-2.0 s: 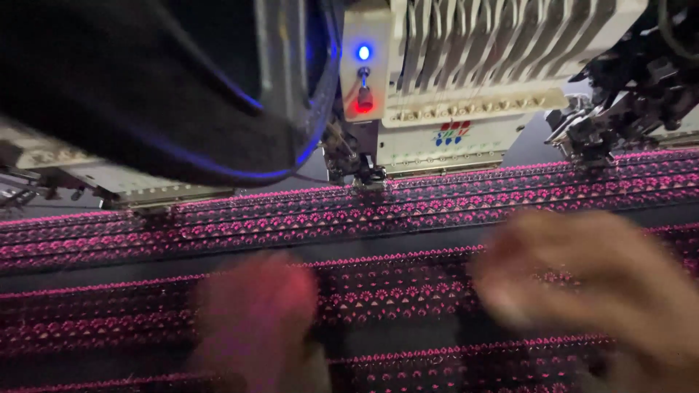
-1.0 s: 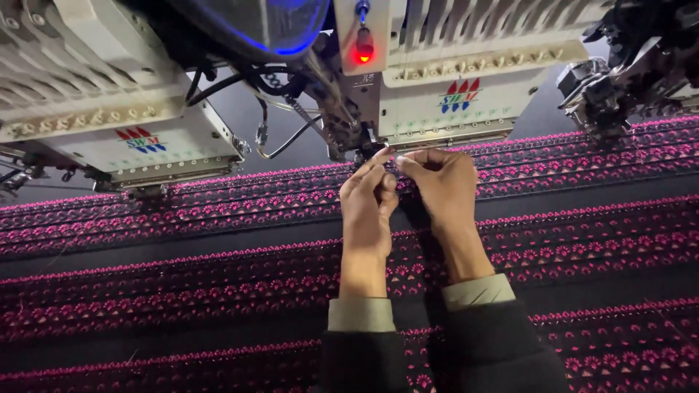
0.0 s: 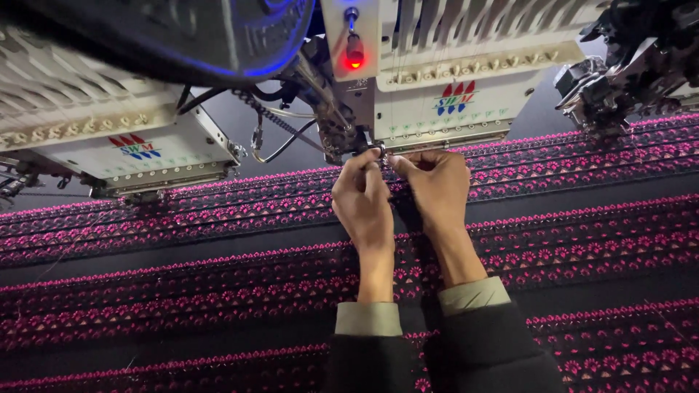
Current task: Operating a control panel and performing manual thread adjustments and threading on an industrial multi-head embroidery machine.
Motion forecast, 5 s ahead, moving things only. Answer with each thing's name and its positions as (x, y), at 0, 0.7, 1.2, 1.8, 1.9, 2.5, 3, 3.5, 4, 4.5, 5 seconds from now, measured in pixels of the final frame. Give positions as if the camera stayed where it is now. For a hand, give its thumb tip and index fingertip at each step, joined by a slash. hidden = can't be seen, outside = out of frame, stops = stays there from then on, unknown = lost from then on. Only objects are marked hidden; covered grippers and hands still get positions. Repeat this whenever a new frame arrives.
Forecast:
thin embroidery thread: (386, 158) (387, 161) (388, 157) (388, 153) (386, 153) (382, 167) (382, 168) (398, 170) (384, 147) (389, 172) (385, 179)
left hand: (374, 165)/(380, 151) (372, 177)/(380, 160) (374, 173)/(380, 155) (379, 163)/(377, 152) (380, 162)/(377, 153) (307, 195)/(299, 190) (300, 184)/(309, 170) (423, 232)/(443, 238) (400, 205)/(417, 218) (362, 184)/(362, 171) (366, 184)/(379, 174)
right hand: (393, 163)/(396, 167) (394, 166)/(397, 170) (396, 164)/(398, 171) (401, 161)/(403, 164) (402, 161)/(403, 163) (396, 174)/(403, 170) (393, 179)/(402, 179) (410, 170)/(400, 175) (414, 158)/(385, 143) (425, 186)/(419, 180) (404, 181)/(401, 173)

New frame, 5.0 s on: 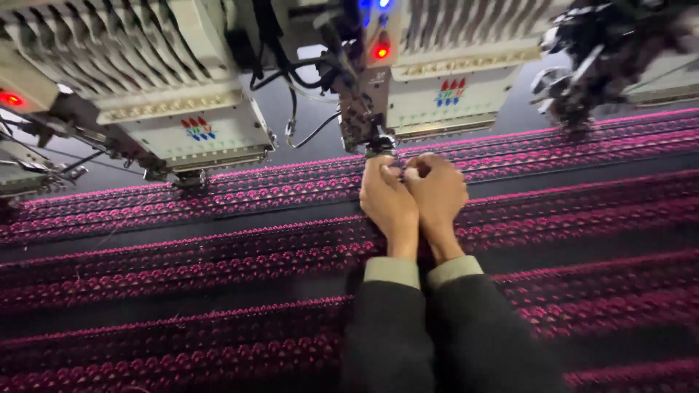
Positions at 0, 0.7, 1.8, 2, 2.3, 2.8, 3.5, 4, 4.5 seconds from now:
left hand: (382, 171)/(393, 162) outside/(437, 392) unknown
right hand: (413, 171)/(410, 165) outside unknown

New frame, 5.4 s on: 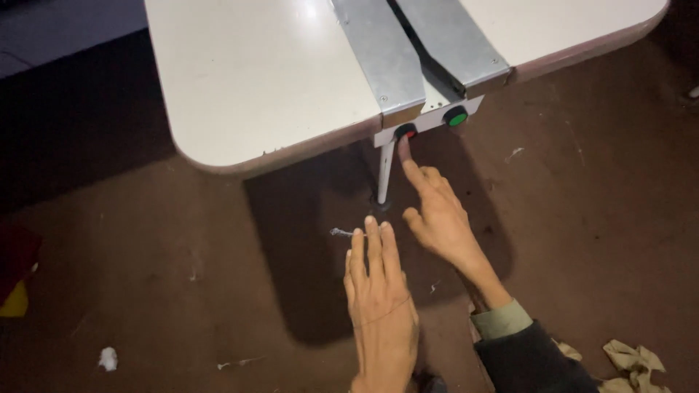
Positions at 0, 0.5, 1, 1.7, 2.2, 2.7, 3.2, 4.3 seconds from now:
left hand: (386, 284)/(385, 227) (393, 295)/(391, 233) (392, 284)/(385, 215) (391, 285)/(387, 220) (387, 290)/(383, 223) (381, 286)/(377, 224) (388, 283)/(385, 220) (252, 160)/(219, 120)
right hand: (414, 213)/(404, 144) (404, 215)/(399, 146) (407, 216)/(402, 165) (405, 216)/(402, 163) (406, 211)/(403, 143) (400, 202)/(407, 145) (439, 202)/(448, 142) (290, 160)/(286, 97)

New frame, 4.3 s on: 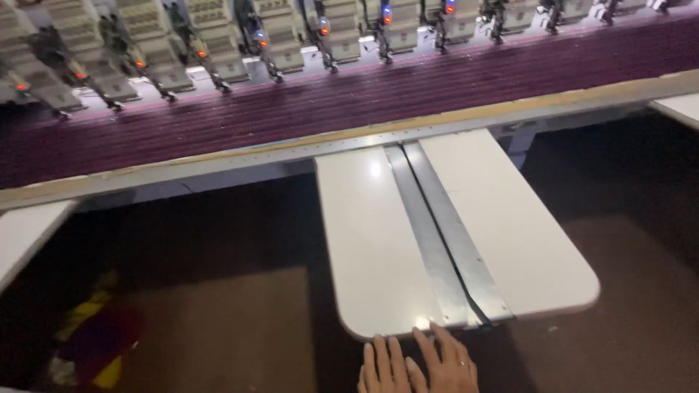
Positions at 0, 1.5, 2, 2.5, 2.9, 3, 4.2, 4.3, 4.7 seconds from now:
left hand: (407, 364)/(398, 346) (264, 111)/(256, 94) (274, 103)/(269, 87) (291, 105)/(287, 96) (289, 100)/(285, 92) stops
right hand: (414, 360)/(416, 334) (271, 115)/(277, 102) (281, 105)/(286, 94) (294, 108)/(295, 100) (291, 100)/(291, 91) stops

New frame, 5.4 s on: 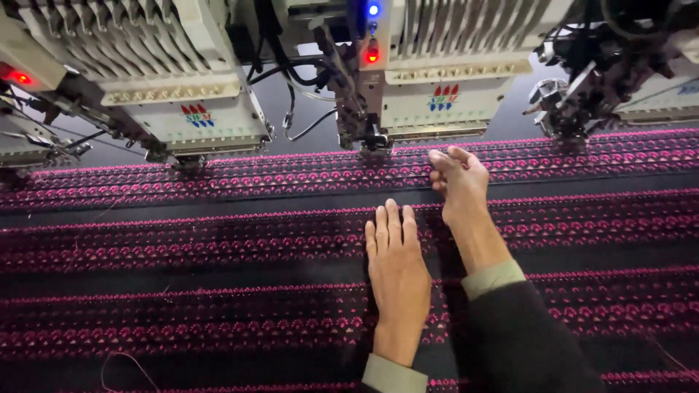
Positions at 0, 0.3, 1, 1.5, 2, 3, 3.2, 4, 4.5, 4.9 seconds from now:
left hand: (410, 244)/(407, 207) (407, 253)/(408, 205) (415, 244)/(419, 209) (418, 246)/(416, 211) (403, 239)/(399, 208) (405, 244)/(403, 212) (404, 249)/(403, 217) (406, 257)/(406, 224) stops
right hand: (433, 155)/(449, 146) (418, 147)/(429, 140) (428, 135)/(422, 123) (439, 197)/(441, 191) (417, 235)/(407, 216) (418, 248)/(409, 217) (417, 258)/(408, 226) (417, 268)/(412, 230) (420, 269)/(413, 228) (420, 273)/(415, 230)

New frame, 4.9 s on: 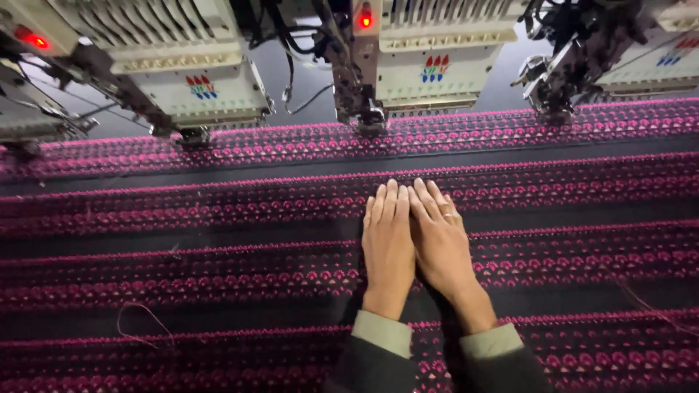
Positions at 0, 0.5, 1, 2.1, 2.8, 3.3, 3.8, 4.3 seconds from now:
left hand: (404, 216)/(404, 188) (403, 217)/(403, 189) (404, 216)/(406, 191) (419, 278)/(421, 245) outside unknown
right hand: (416, 232)/(410, 191) (413, 229)/(409, 192) (413, 231)/(411, 192) (426, 289)/(421, 247) outside unknown

